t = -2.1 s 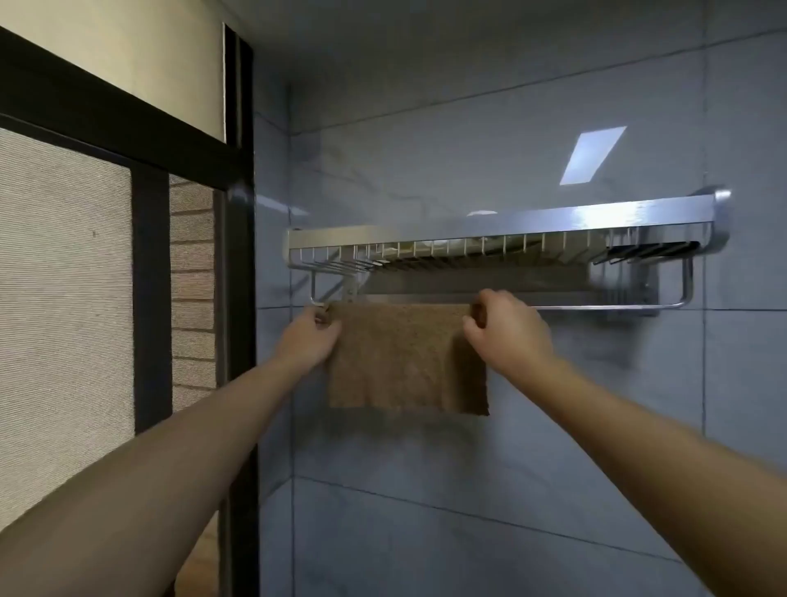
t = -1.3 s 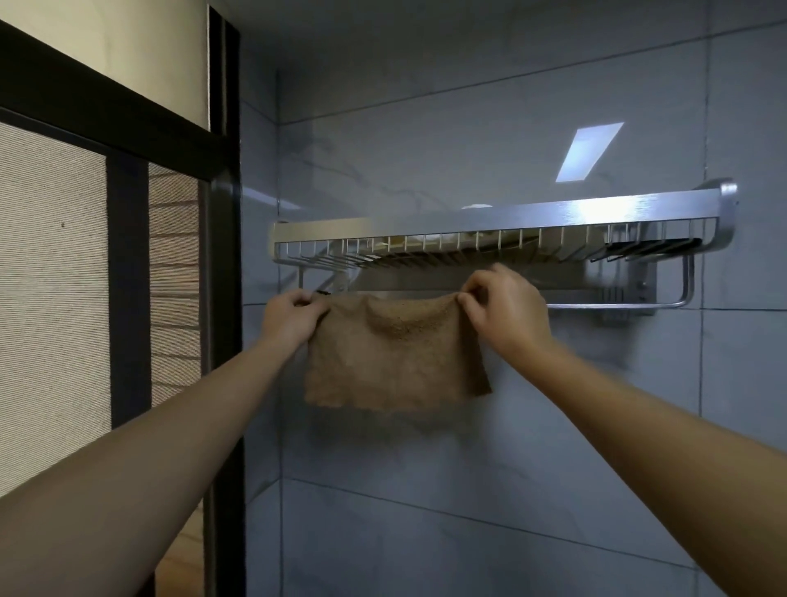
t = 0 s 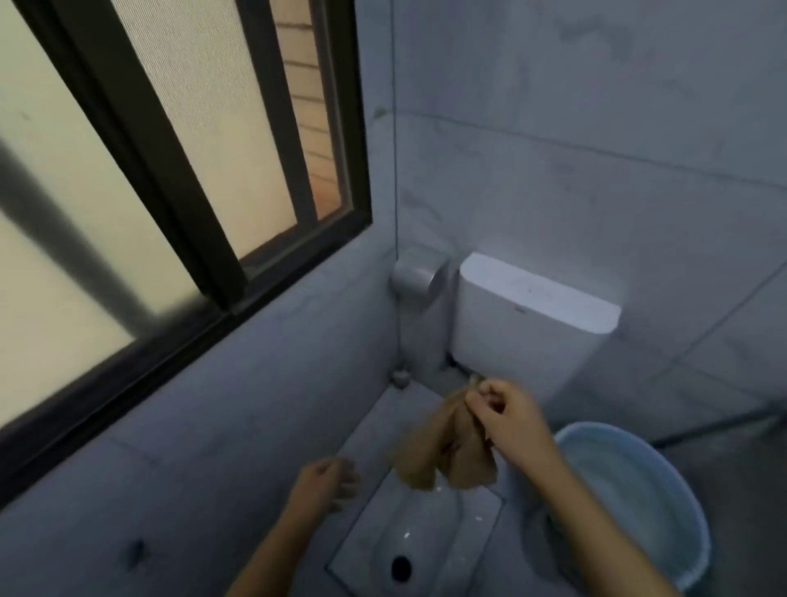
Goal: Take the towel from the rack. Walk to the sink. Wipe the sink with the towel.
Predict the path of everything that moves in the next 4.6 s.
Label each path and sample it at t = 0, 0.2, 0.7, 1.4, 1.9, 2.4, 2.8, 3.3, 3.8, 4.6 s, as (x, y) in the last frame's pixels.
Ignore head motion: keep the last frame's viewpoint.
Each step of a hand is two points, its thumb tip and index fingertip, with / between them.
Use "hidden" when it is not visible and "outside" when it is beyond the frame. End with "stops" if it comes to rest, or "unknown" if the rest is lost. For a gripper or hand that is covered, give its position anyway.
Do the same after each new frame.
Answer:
small brown towel: (449, 443) (477, 527) (508, 584) outside outside hidden hidden outside outside outside
left hand: (341, 467)/(356, 479) (320, 570)/(330, 590) (338, 543)/(338, 566) outside outside outside outside outside outside outside
right hand: (465, 393)/(476, 413) (481, 482)/(489, 499) (519, 568)/(530, 584) outside unknown

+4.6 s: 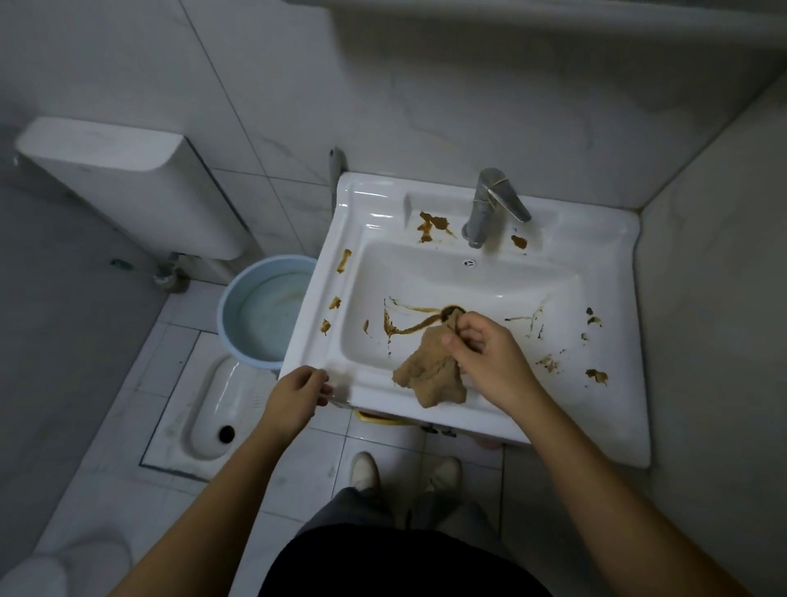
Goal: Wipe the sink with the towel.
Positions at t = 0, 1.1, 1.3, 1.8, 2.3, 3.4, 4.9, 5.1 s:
small brown towel: (432, 364) (508, 293) (513, 294) (525, 287) (534, 238) (543, 247) (504, 272) (451, 278)
left hand: (321, 373)/(330, 382) (438, 223)/(441, 234) (485, 202)/(489, 216) (506, 211)/(499, 217) (507, 206)/(499, 218) (475, 228)/(468, 230) (453, 249)/(444, 233) (397, 244)/(386, 232)
right hand: (441, 334)/(449, 342) (529, 258)/(528, 269) (539, 266)/(532, 276) (545, 261)/(541, 265) (550, 236)/(557, 220) (545, 247)/(549, 229) (507, 269)/(507, 250) (457, 275)/(459, 258)

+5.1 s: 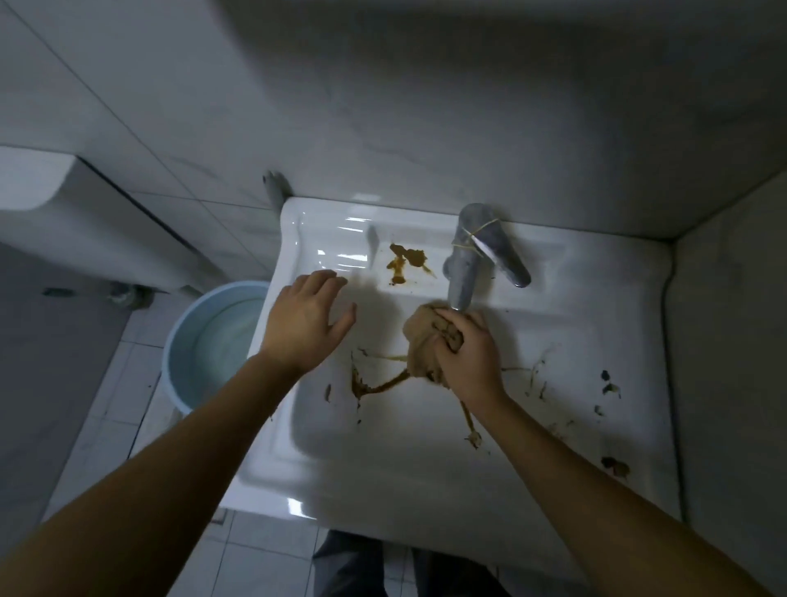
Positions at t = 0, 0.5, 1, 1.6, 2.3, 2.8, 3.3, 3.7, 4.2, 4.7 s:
small brown towel: (428, 340) (403, 276) (401, 270) (391, 291) (400, 267) (406, 281) (405, 273) (377, 273) (367, 271) (292, 263)
left hand: (353, 306)/(341, 284) (313, 279)/(309, 241) (318, 267)/(323, 233) (324, 272)/(326, 237) (328, 259)/(324, 225) (330, 261)/(325, 226) (329, 259)/(324, 227) (329, 263)/(324, 227) (316, 268)/(314, 235) (261, 352)/(261, 325)
right hand: (435, 336)/(437, 311) (407, 277)/(417, 255) (403, 265)/(415, 247) (398, 293)/(401, 275) (402, 276)/(407, 258) (412, 289)/(419, 269) (405, 286)/(413, 266) (378, 289)/(381, 263) (367, 285)/(372, 261) (296, 270)/(299, 238)

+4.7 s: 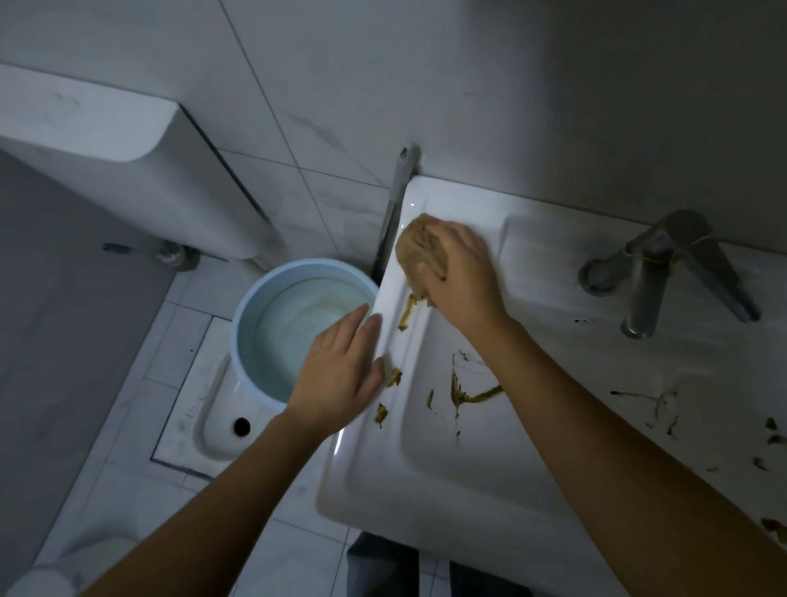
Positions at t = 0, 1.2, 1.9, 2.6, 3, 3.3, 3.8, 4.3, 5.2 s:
small brown towel: (419, 254) (396, 369) (392, 396) (485, 311) (428, 302) (410, 322) (408, 454) (415, 462) (471, 486)
left hand: (385, 354)/(376, 320) (371, 368)/(370, 337) (370, 369)/(371, 338) (380, 401)/(372, 360) (378, 396)/(372, 357) (374, 396)/(366, 357) (382, 456)/(375, 411) (369, 530)/(368, 491) (409, 490)/(401, 450)
right hand: (425, 263)/(431, 225) (409, 388)/(398, 354) (393, 413)/(388, 377) (485, 308)/(502, 287) (436, 318)/(428, 288) (402, 343)/(406, 309) (418, 469)/(398, 439) (418, 480)/(424, 446) (471, 505)/(482, 469)

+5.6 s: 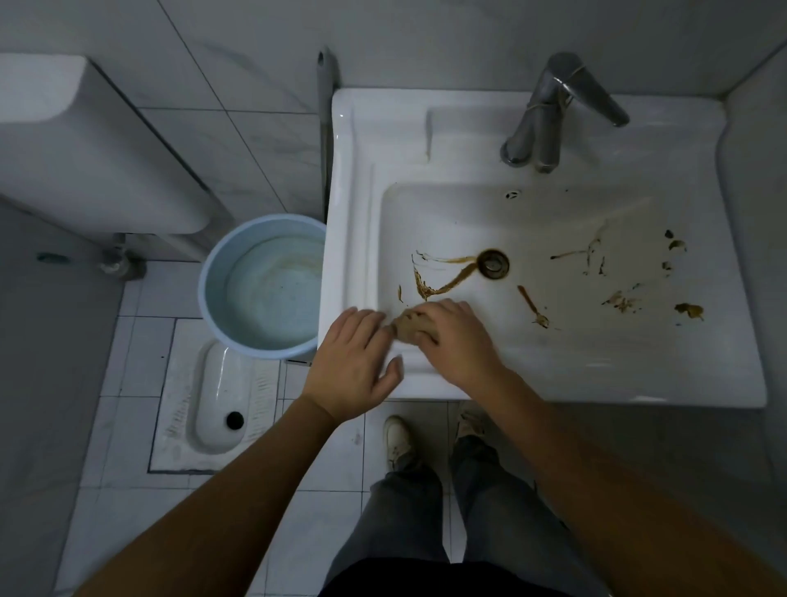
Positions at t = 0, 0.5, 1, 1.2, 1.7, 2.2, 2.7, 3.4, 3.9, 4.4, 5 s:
small brown towel: (414, 326) (466, 328) (424, 322) (404, 313) (427, 260) (419, 162) (462, 167) (413, 184) (440, 241) (403, 303) (407, 300)
left hand: (396, 355)/(386, 333) (395, 353)/(385, 329) (394, 336)/(380, 303) (394, 338)/(381, 305) (390, 333)/(378, 305) stops
right hand: (417, 331)/(413, 308) (469, 328)/(466, 319) (428, 328)/(424, 309) (402, 318)/(398, 302) (425, 257)/(424, 245) (423, 186)/(417, 154) (468, 162)/(473, 139) (416, 190)/(424, 167) (445, 248)/(448, 240) (409, 315)/(395, 288) (402, 305)/(399, 282)

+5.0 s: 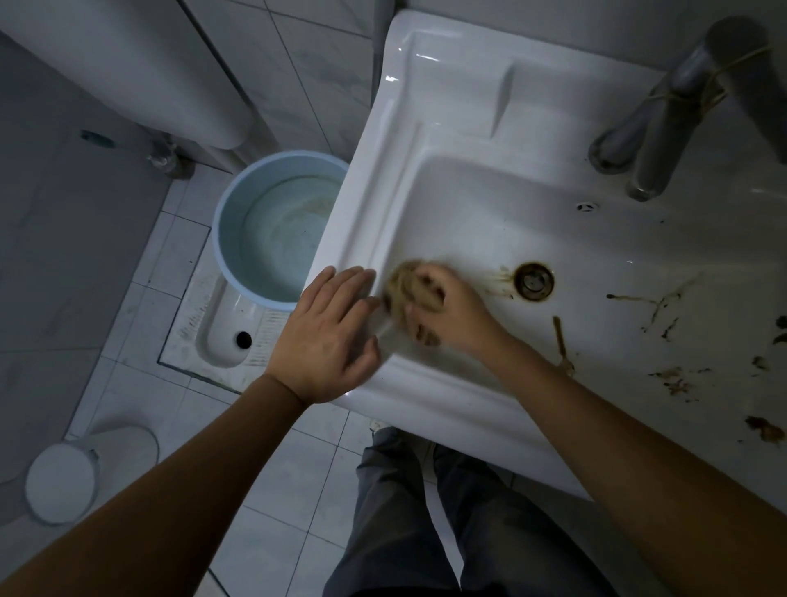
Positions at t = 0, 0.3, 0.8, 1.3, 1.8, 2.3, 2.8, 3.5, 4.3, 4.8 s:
small brown towel: (413, 299) (475, 294) (417, 315) (434, 225) (490, 338) (503, 325) (471, 292) (475, 308) (550, 364) (505, 338)
left hand: (372, 338)/(370, 303) (374, 337)/(370, 303) (374, 338)/(371, 305) (374, 337)/(369, 305) (378, 342)/(374, 307) (474, 380)/(459, 343) (475, 387)/(454, 369) (478, 390)/(451, 371) (492, 420)/(468, 384) (486, 414)/(466, 385)
right hand: (405, 304)/(411, 275) (472, 295)/(479, 278) (421, 329)/(418, 301) (431, 236)/(445, 213) (494, 345)/(496, 331) (514, 334)/(505, 309) (479, 307)/(477, 279) (482, 324)/(479, 293) (555, 363)/(561, 359) (518, 355)/(511, 333)

